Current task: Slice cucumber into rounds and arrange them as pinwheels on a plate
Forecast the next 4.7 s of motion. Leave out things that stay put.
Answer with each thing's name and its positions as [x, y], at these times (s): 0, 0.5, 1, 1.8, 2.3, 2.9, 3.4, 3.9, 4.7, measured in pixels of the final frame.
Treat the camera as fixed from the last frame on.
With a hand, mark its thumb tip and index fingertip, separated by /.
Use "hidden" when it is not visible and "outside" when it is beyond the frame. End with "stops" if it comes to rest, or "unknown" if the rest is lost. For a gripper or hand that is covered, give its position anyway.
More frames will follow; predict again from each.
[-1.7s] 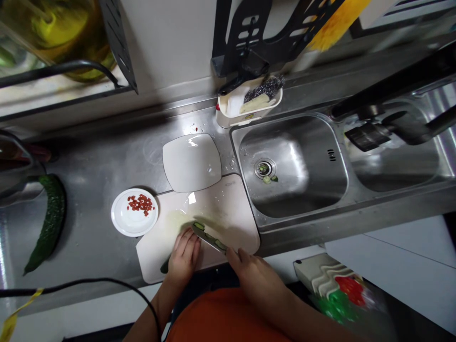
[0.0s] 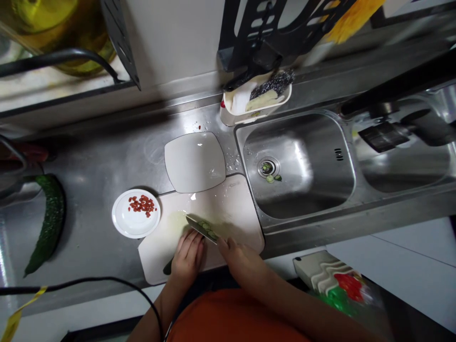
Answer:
kitchen knife: [208, 232] [206, 232] [221, 229] [220, 248] [220, 246] [217, 244] [213, 241] [210, 236] [206, 230]
right hand: [232, 250]/[221, 248] [228, 246]/[220, 245] [244, 250]/[230, 240] [250, 269]/[233, 259] [252, 267]/[234, 261] [248, 263]/[232, 260] [243, 259]/[228, 256] [235, 254]/[224, 251] [229, 247]/[220, 245]

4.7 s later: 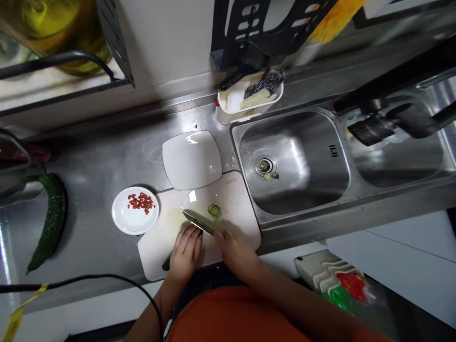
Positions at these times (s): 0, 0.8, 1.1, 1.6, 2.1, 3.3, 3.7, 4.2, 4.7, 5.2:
kitchen knife: [204, 226] [217, 242] [217, 241] [214, 239] [210, 234] [207, 227] [214, 228] [216, 242] [215, 240] [213, 238]
right hand: [226, 241]/[218, 240] [246, 259]/[232, 256] [245, 259]/[232, 257] [243, 255]/[230, 254] [236, 252]/[224, 250] [231, 243]/[220, 241] [241, 251]/[228, 243] [243, 259]/[231, 257] [243, 258]/[231, 257] [240, 255]/[227, 254]

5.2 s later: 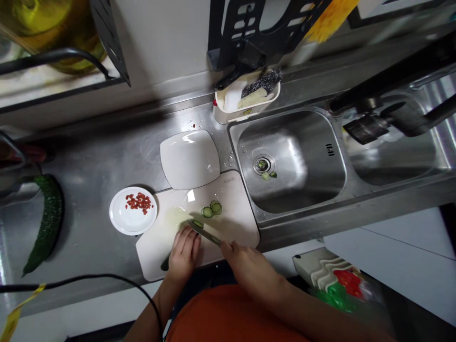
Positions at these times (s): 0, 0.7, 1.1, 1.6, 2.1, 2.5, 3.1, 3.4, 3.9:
kitchen knife: [211, 237] [205, 231] [203, 228] [206, 227] [216, 241] [216, 242] [214, 240] [210, 237] [207, 233]
right hand: [238, 253]/[225, 252] [229, 247]/[219, 245] [223, 242]/[216, 242] [230, 244]/[219, 241] [242, 258]/[230, 253] [243, 258]/[231, 256] [241, 255]/[229, 254] [239, 253]/[227, 253] [231, 249]/[222, 247]

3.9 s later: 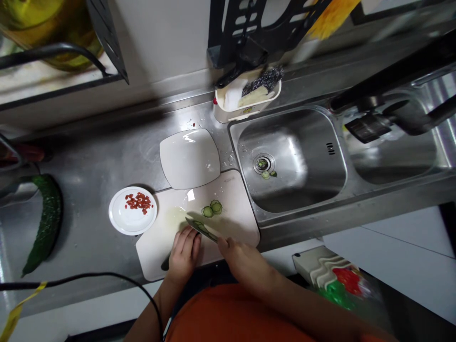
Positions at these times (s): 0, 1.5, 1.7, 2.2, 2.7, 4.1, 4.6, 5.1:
kitchen knife: [207, 233] [213, 229] [214, 239] [216, 240] [214, 240] [205, 231] [202, 228] [204, 226]
right hand: [232, 249]/[222, 247] [239, 251]/[227, 244] [242, 258]/[229, 253] [244, 259]/[231, 255] [242, 256]/[230, 255] [227, 247]/[218, 244] [222, 243]/[215, 242] [225, 242]/[216, 237]

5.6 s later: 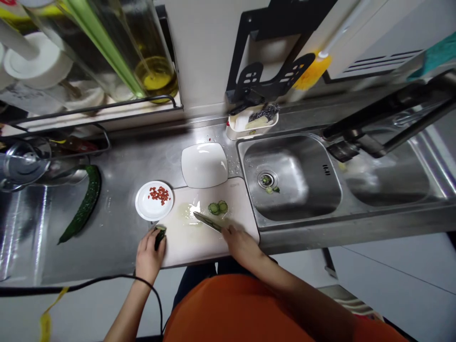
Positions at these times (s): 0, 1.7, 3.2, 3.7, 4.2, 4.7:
kitchen knife: [213, 224] hidden [222, 229] [214, 229] [213, 229] [218, 236]
left hand: [165, 239]/[161, 229] [224, 236]/[225, 216] [190, 219]/[192, 219] [187, 218]/[191, 219] [187, 218]/[191, 220] [185, 216]/[188, 216]

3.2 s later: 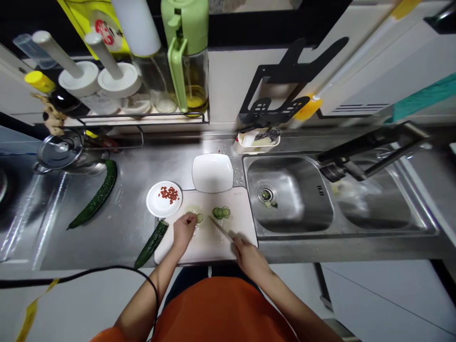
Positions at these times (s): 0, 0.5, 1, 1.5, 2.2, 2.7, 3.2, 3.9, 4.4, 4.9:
kitchen knife: [224, 232] [217, 231] [216, 230] [220, 238] [229, 243] [230, 244] [230, 244] [229, 243] [228, 242] [220, 235]
thin cucumber round: [199, 218] [199, 218] [199, 218] [195, 214] [189, 210] stops
left hand: [196, 219]/[197, 220] [193, 218]/[196, 220] [193, 218]/[196, 221] [191, 216]/[193, 216] [217, 215]/[217, 206] [220, 215]/[223, 208] [220, 215]/[222, 212] [213, 216]/[213, 214] [202, 222]/[204, 219] [198, 220]/[200, 220]
right hand: [238, 248]/[232, 244] [231, 249]/[221, 242] [230, 249]/[219, 242] [244, 261]/[230, 251] [253, 266]/[238, 256] [255, 267]/[239, 255] [255, 266]/[239, 255] [254, 265]/[240, 257] [251, 263]/[238, 251] [242, 257]/[230, 249]

